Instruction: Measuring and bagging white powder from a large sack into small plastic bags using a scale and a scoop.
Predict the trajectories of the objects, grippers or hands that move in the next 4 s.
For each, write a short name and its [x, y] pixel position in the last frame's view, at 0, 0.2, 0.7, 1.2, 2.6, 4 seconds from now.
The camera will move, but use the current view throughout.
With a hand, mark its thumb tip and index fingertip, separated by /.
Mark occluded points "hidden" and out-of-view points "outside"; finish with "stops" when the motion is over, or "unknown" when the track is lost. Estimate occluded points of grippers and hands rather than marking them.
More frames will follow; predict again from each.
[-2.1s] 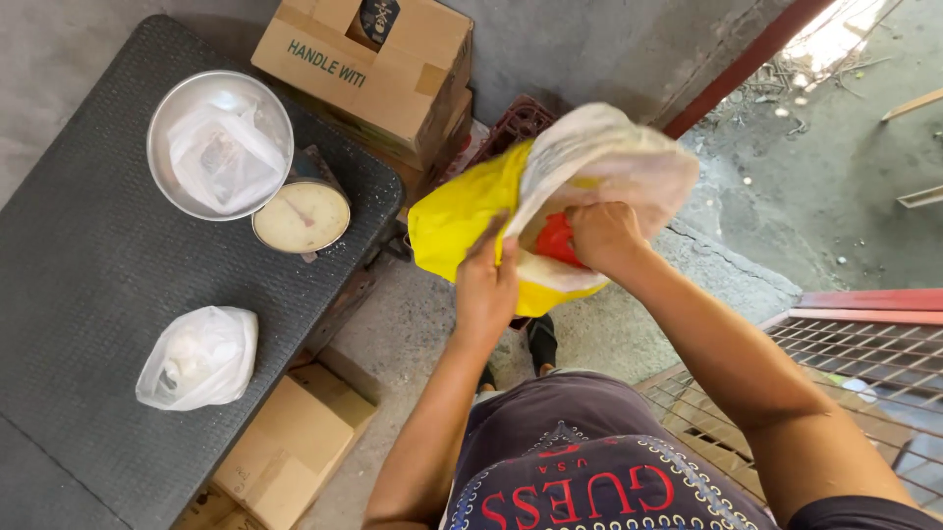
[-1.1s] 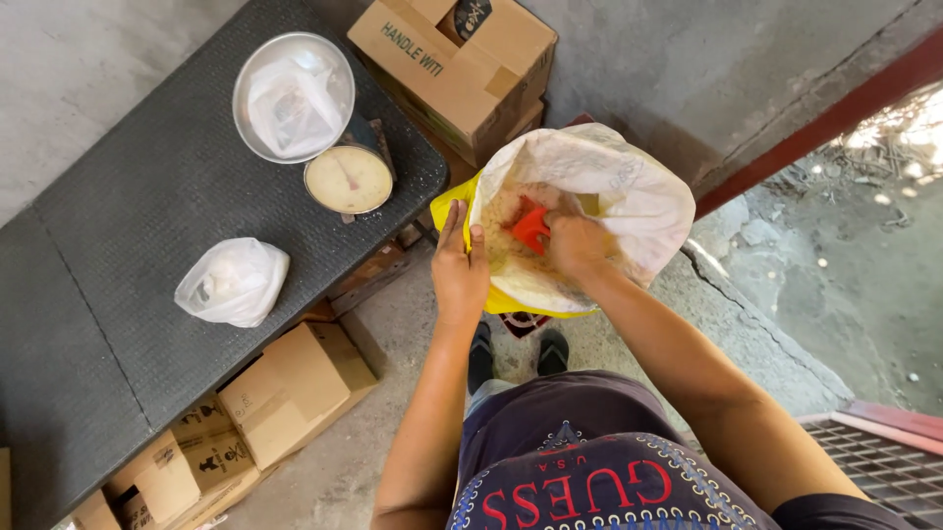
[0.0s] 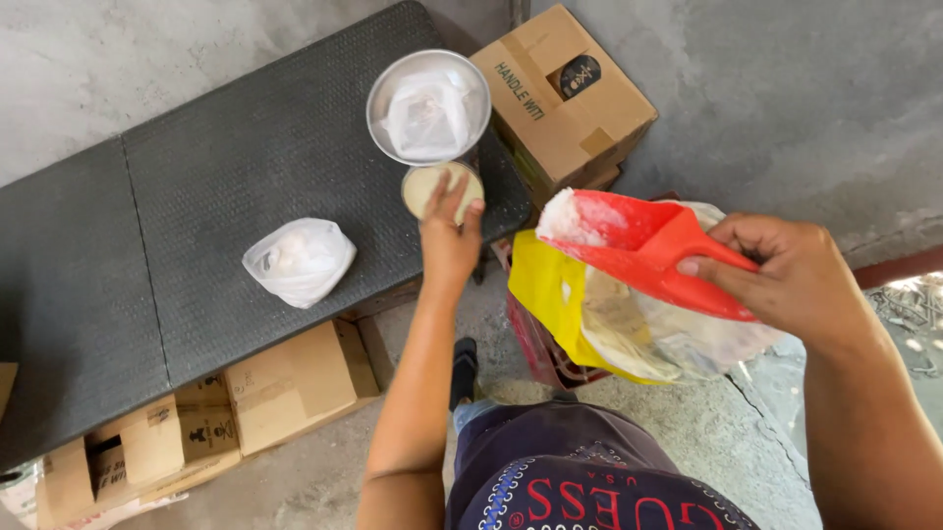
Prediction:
red plastic scoop: [648, 250] [543, 185] [436, 116] [419, 100] [657, 336] [618, 298]
left hand: [483, 202]/[469, 174] [410, 163]/[405, 133] [393, 132]/[396, 114] [396, 139]/[401, 106] [575, 315]/[564, 270] [578, 298]/[566, 261]
right hand: [690, 264]/[700, 258] [575, 192]/[587, 186] [448, 121]/[459, 104] [435, 106]/[439, 96] [667, 358]/[686, 359] [621, 316]/[634, 309]

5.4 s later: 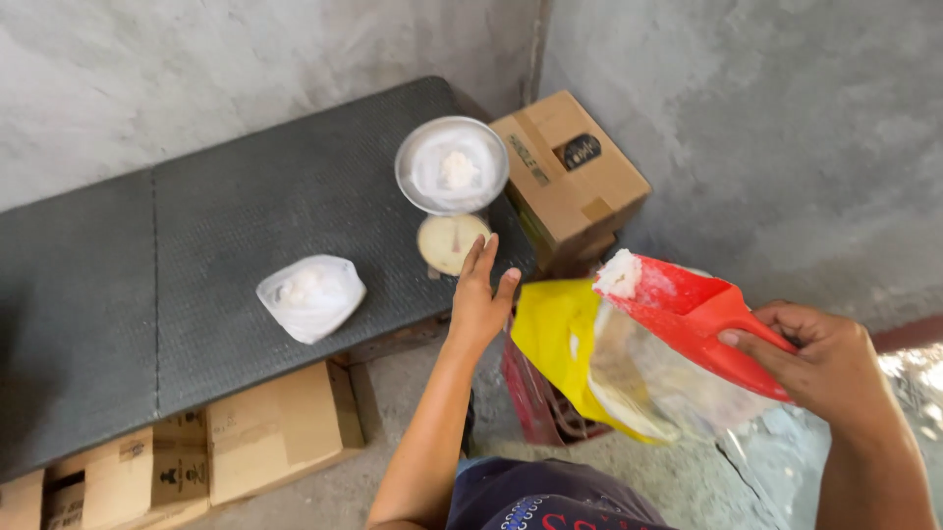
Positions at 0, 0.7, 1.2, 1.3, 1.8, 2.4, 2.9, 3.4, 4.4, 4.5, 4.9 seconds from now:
red plastic scoop: [690, 318] [464, 165] [450, 144] [458, 145] [611, 245] [648, 374] [654, 397] [617, 369] [616, 357] [621, 360] [643, 376]
large yellow sack with white lining: [637, 361] [637, 361] [637, 361] [637, 361] [637, 361] [645, 344] [629, 350] [629, 353] [630, 358] [630, 356] [630, 340]
left hand: [516, 271]/[492, 236] [420, 184]/[403, 134] [418, 168]/[397, 126] [422, 168]/[396, 129] [446, 184]/[434, 151] [611, 343]/[585, 289] [574, 337]/[579, 296] [582, 340]/[585, 298] [585, 342]/[587, 299] [585, 343]/[585, 298] [590, 346]/[579, 301]
right hand: [732, 335]/[742, 327] [475, 170]/[483, 150] [462, 152]/[466, 136] [473, 147]/[480, 133] [647, 245]/[645, 249] [662, 375]/[667, 360] [667, 406]/[677, 414] [627, 387]/[640, 383] [626, 376]/[637, 369] [633, 381]/[646, 379] [665, 397]/[673, 397]

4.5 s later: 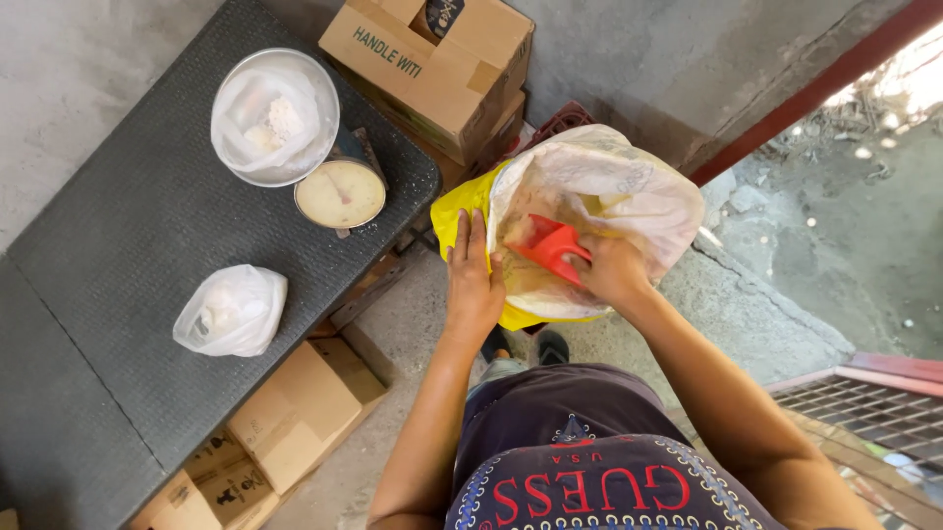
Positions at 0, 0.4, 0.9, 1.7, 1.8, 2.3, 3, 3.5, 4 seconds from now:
red plastic scoop: [550, 246] [571, 259] [610, 229] [287, 140] [251, 133] [220, 104] [319, 137] [600, 223] [573, 260]
left hand: [497, 256]/[475, 210] [499, 261]/[467, 221] [439, 249]/[406, 214] [231, 178]/[210, 152] [239, 174]/[221, 149] [227, 158]/[210, 130] [228, 189]/[185, 159] [447, 250]/[422, 216] [515, 254]/[480, 209]
right hand: [569, 262]/[581, 253] [598, 271]/[607, 266] [644, 237]/[645, 226] [297, 134]/[319, 115] [263, 131]/[272, 105] [239, 104]/[244, 95] [343, 148]/[359, 149] [636, 241]/[645, 242] [590, 271]/[603, 267]

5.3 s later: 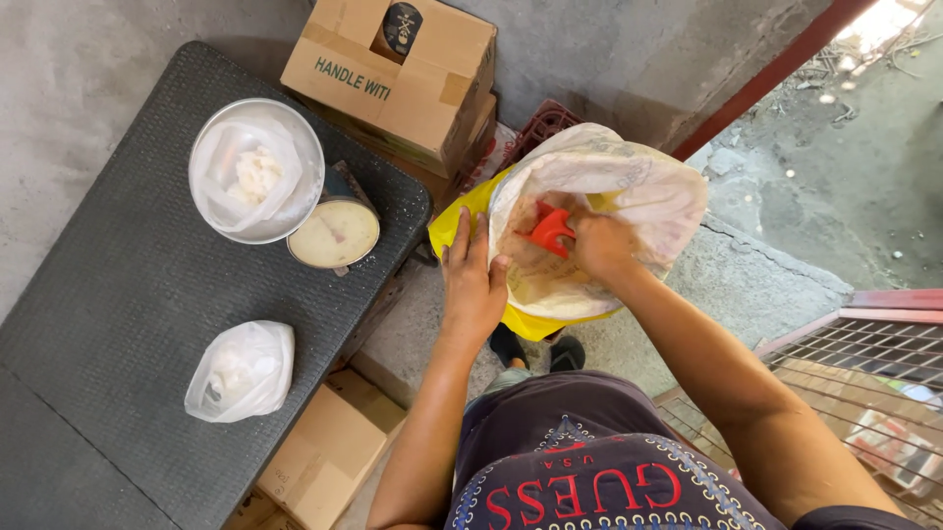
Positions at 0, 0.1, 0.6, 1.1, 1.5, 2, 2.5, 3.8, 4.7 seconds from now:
red plastic scoop: [548, 228] [551, 227] [576, 253] [616, 268] [467, 247] [246, 199] [196, 184] [230, 163] [626, 254]
left hand: [505, 256]/[480, 215] [506, 257]/[481, 216] [509, 264]/[474, 222] [497, 289]/[459, 255] [351, 292]/[308, 260] [187, 254]/[142, 228] [230, 235]/[208, 214] [155, 244]/[112, 217] [453, 258]/[434, 231]
right hand: [560, 241]/[568, 225] [562, 242]/[571, 222] [601, 266]/[610, 250] [656, 282]/[668, 270] [505, 257]/[519, 240] [262, 196]/[279, 176] [215, 186]/[208, 163] [262, 175]/[278, 170] [666, 267]/[678, 263]

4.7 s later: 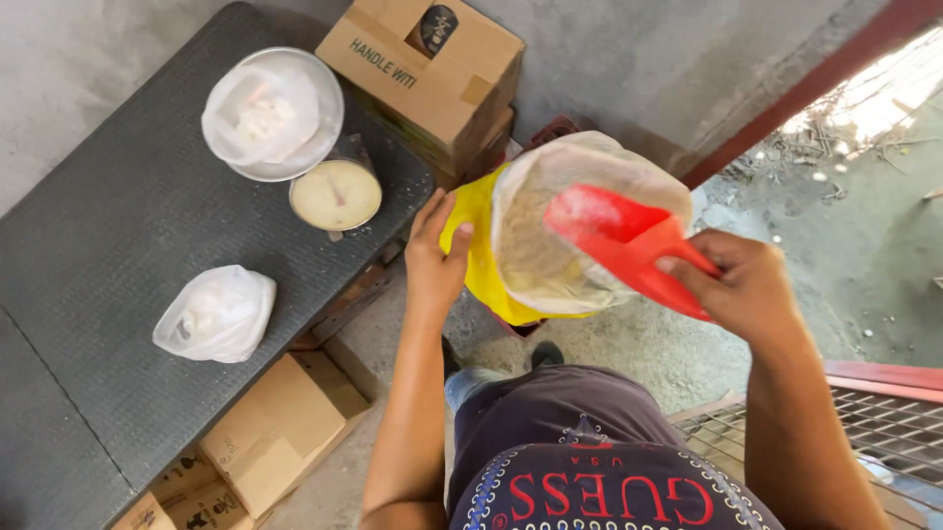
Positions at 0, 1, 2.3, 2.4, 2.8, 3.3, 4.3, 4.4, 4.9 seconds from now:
red plastic scoop: [631, 247] [527, 240] [540, 246] [542, 248] [580, 262] [537, 188] [224, 86] [217, 80] [377, 128]
left hand: [467, 225]/[453, 196] [507, 272]/[480, 228] [513, 273]/[488, 232] [513, 275]/[486, 232] [503, 262]/[473, 226] [342, 203]/[313, 174] [230, 148]/[214, 122] [230, 151]/[216, 125] [318, 180]/[293, 148]
right hand: [666, 264]/[678, 263] [543, 259]/[554, 254] [549, 259]/[559, 247] [555, 260]/[564, 247] [609, 276]/[617, 258] [587, 195]/[593, 183] [254, 93]/[255, 88] [240, 98]/[248, 79] [412, 145]/[430, 133]

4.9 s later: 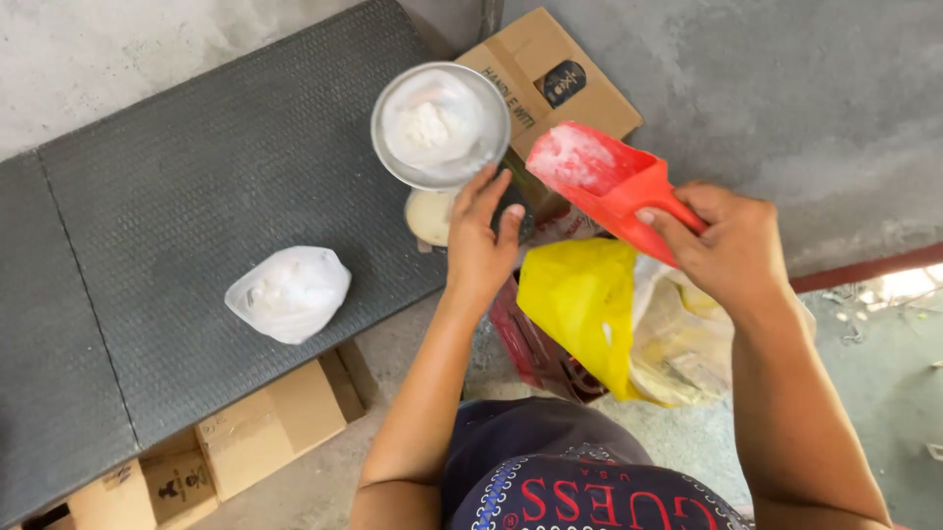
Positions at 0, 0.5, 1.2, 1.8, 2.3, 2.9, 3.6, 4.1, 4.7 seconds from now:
red plastic scoop: [611, 185] [720, 364] [636, 304] [654, 322] [639, 306] [649, 328] [778, 333] [515, 144] [415, 115]
large yellow sack with white lining: [642, 318] [627, 306] [627, 310] [624, 314] [630, 314] [624, 309] stops
left hand: [514, 208]/[502, 171] [639, 336]/[611, 294] [617, 339]/[605, 301] [624, 342]/[614, 303] [621, 337]/[611, 300] [625, 340]/[613, 299] [576, 295]/[562, 257] [393, 166]/[373, 133] [389, 145]/[390, 122]
right hand: [648, 214]/[666, 208] [747, 375]/[766, 380] [651, 309]/[656, 311] [669, 337]/[679, 343] [648, 318]/[661, 326] [669, 345]/[677, 340] [834, 353]/[832, 335] [546, 144]/[562, 138] [430, 122]/[440, 123]

